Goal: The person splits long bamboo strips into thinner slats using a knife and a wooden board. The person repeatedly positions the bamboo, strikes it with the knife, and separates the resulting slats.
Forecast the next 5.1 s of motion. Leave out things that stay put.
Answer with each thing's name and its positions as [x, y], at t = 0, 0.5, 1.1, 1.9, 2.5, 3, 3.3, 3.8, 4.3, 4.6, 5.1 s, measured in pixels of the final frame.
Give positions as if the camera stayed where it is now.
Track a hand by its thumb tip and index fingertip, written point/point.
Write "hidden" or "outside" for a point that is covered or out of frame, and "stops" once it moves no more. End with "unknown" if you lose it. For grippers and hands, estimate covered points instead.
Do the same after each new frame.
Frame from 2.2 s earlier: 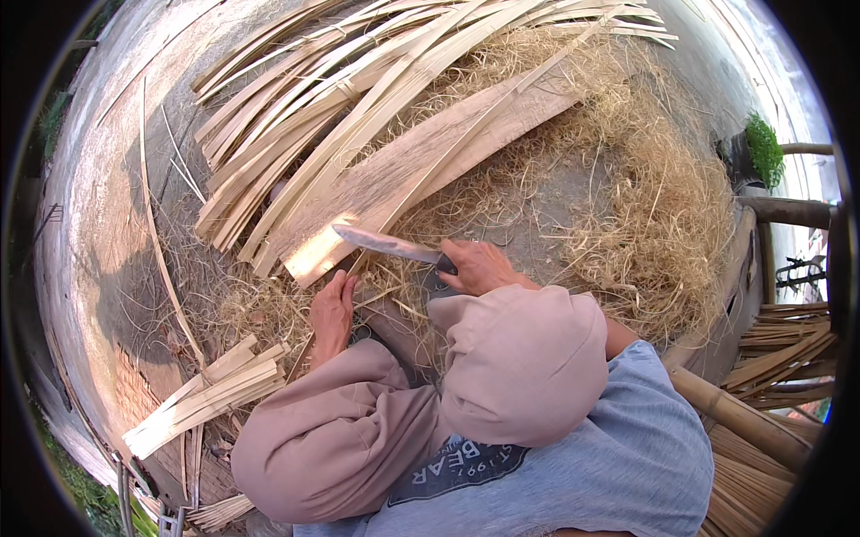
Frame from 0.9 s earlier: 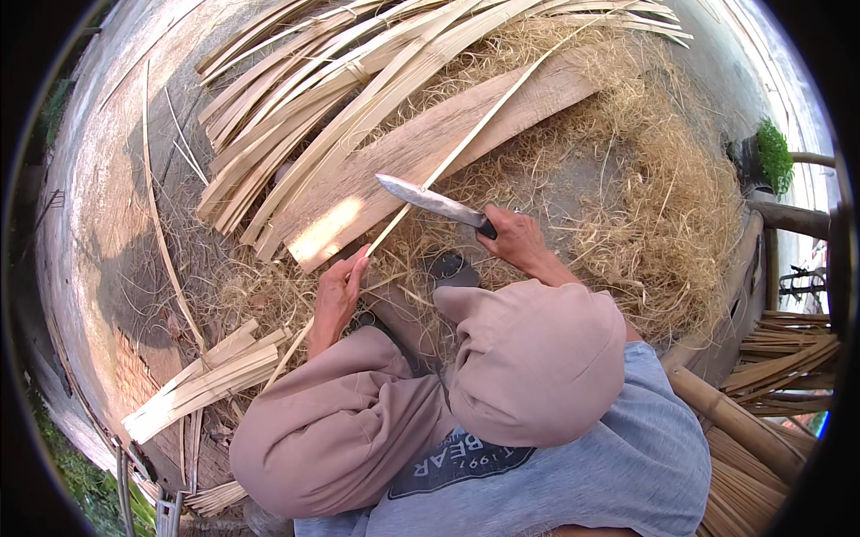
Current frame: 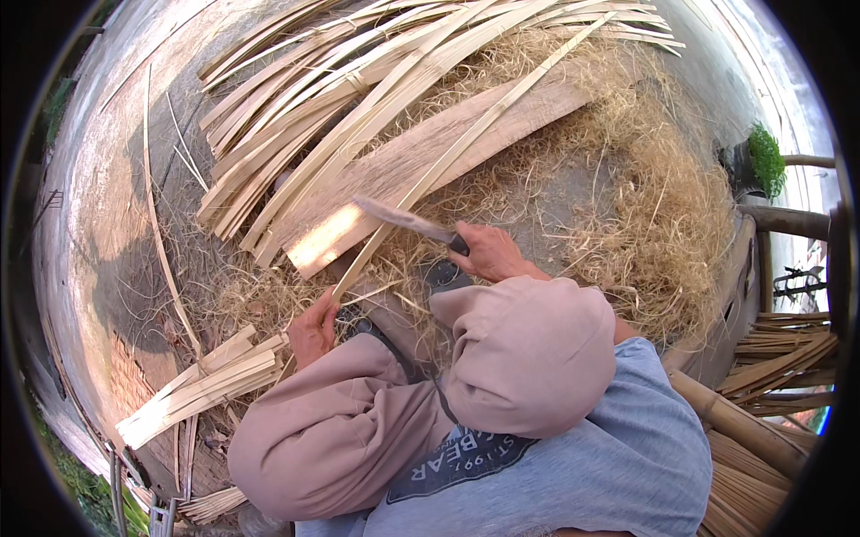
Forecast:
black-handled knife: [419, 226] [501, 141] [534, 119] [513, 137] [540, 117] [533, 121] [542, 135] [508, 135] [460, 185] [489, 159] [531, 131]
long thin bamboo strip: [390, 226] [395, 225] [368, 239] [379, 237] [385, 238] [380, 251] [373, 244] [380, 241] stops
left hand: [337, 311]/[332, 295] [331, 315]/[327, 296] [264, 374]/[263, 359] [303, 325]/[303, 346] [304, 336]/[302, 358] [323, 334]/[310, 313] [344, 289]/[341, 277] [355, 262]/[360, 287] [376, 238]/[376, 270] [359, 252]/[361, 283] [312, 306]/[316, 331]
right hand: [451, 252]/[467, 240] [512, 180]/[527, 179] [538, 154]/[551, 157] [524, 171]/[541, 171] [552, 157]/[567, 156] [543, 154]/[560, 159] [526, 149]/[535, 163] [504, 158]/[522, 159] [486, 215]/[501, 209] [506, 195]/[524, 198] [535, 166]/[548, 167]

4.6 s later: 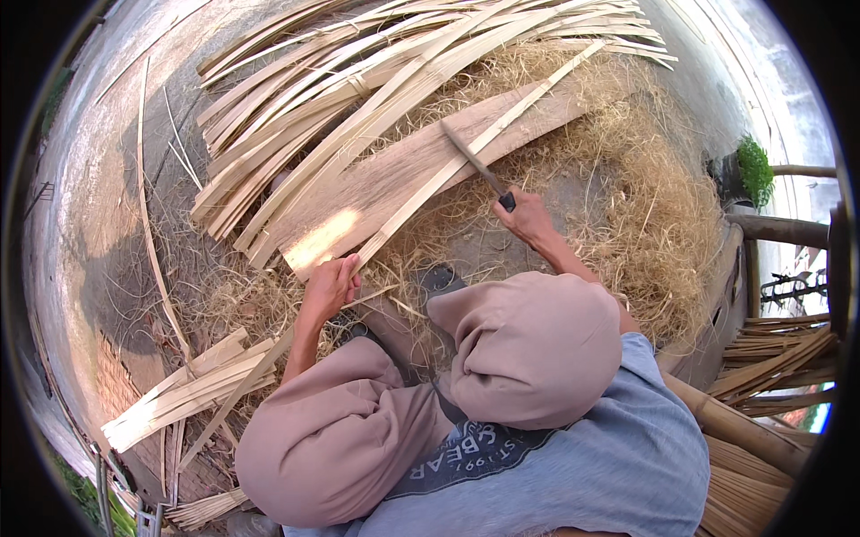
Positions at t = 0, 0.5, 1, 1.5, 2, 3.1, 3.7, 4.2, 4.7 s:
black-handled knife: [481, 168] [522, 141] [485, 164] [545, 139] [544, 137] [386, 270] [463, 164] [538, 114] [436, 193]
long thin bamboo strip: [380, 238] [377, 242] [364, 252] [341, 276] [339, 281] [372, 248] [369, 250] [359, 268] [365, 252]
left hand: [353, 258]/[354, 289] [305, 312]/[308, 338] [290, 328]/[293, 353] [312, 303]/[316, 310] [289, 292]/[295, 302] [356, 274]/[347, 281] [345, 286]/[337, 294] [308, 332]/[306, 334] [341, 286]/[333, 269]
right hand: [498, 203]/[515, 206] [526, 175]/[538, 176] [513, 182]/[530, 184] [535, 151]/[547, 166] [533, 151]/[546, 163] [431, 284]/[444, 270] [502, 183]/[518, 182] [554, 140]/[566, 145] [455, 234]/[472, 232]

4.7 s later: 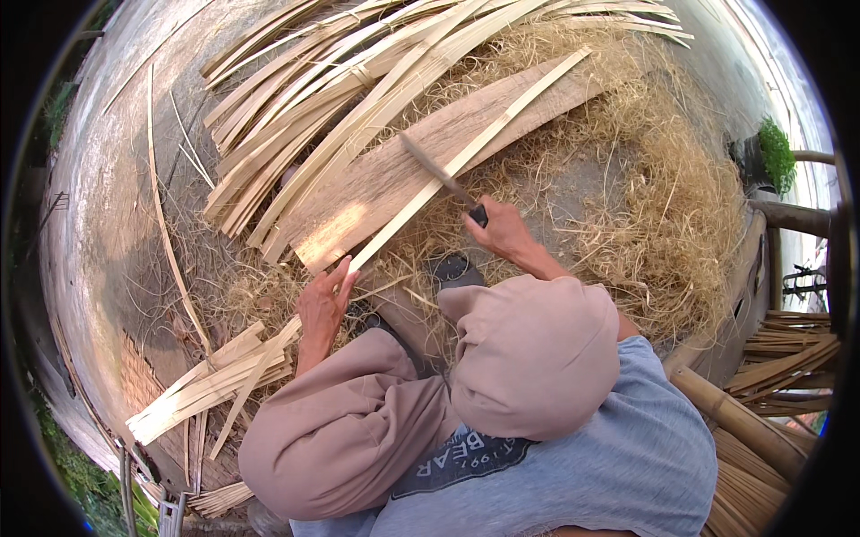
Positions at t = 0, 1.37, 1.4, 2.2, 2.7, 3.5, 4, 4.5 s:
black-handled knife: [446, 180] [546, 116] [541, 118] [489, 151] [520, 148] [417, 223] [478, 147] [530, 103]
long thin bamboo strip: [376, 243] [356, 258] [352, 264] [377, 245] [376, 247] [375, 246] [371, 246] [367, 258]
left hand: [353, 278]/[346, 261] [286, 348]/[281, 328] [287, 348]/[281, 328] [375, 257]/[370, 237] [376, 248]/[374, 248] [379, 250]/[369, 256] [367, 254]/[358, 265] [374, 256]/[370, 246]
right hand: [467, 221]/[485, 218] [549, 154]/[562, 162] [549, 154]/[562, 162] [512, 181]/[529, 180] [511, 177]/[523, 189] [466, 234]/[482, 227] [500, 185]/[516, 185] [544, 140]/[561, 146]

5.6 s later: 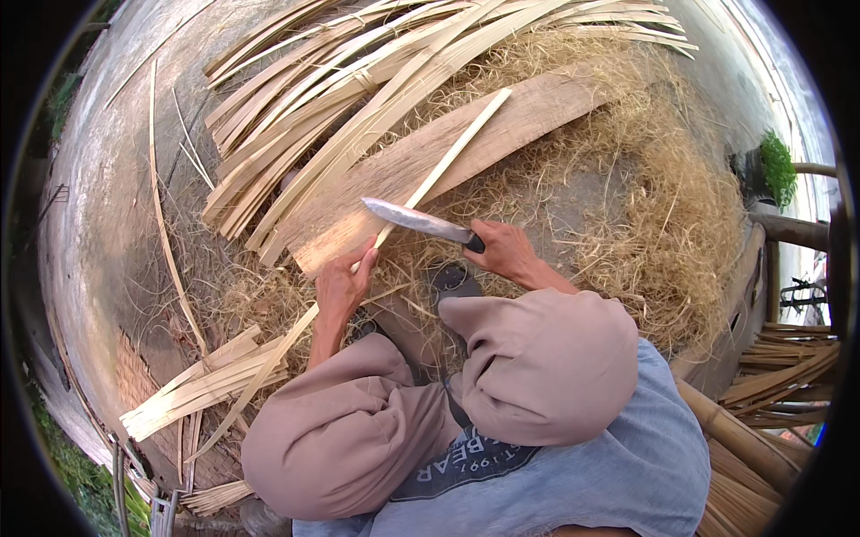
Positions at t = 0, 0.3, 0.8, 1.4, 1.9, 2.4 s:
black-handled knife: [429, 224] [443, 207] [492, 148] [500, 150] [544, 132] [495, 181]
left hand: [378, 250]/[375, 236] [373, 251]/[371, 238] [373, 253]/[371, 238] [367, 259]/[367, 245] stops
right hand: [477, 232]/[496, 225] [485, 216]/[502, 212] [516, 183]/[533, 183] [520, 183]/[535, 185] [539, 181]/[553, 183] [526, 208]/[542, 206]

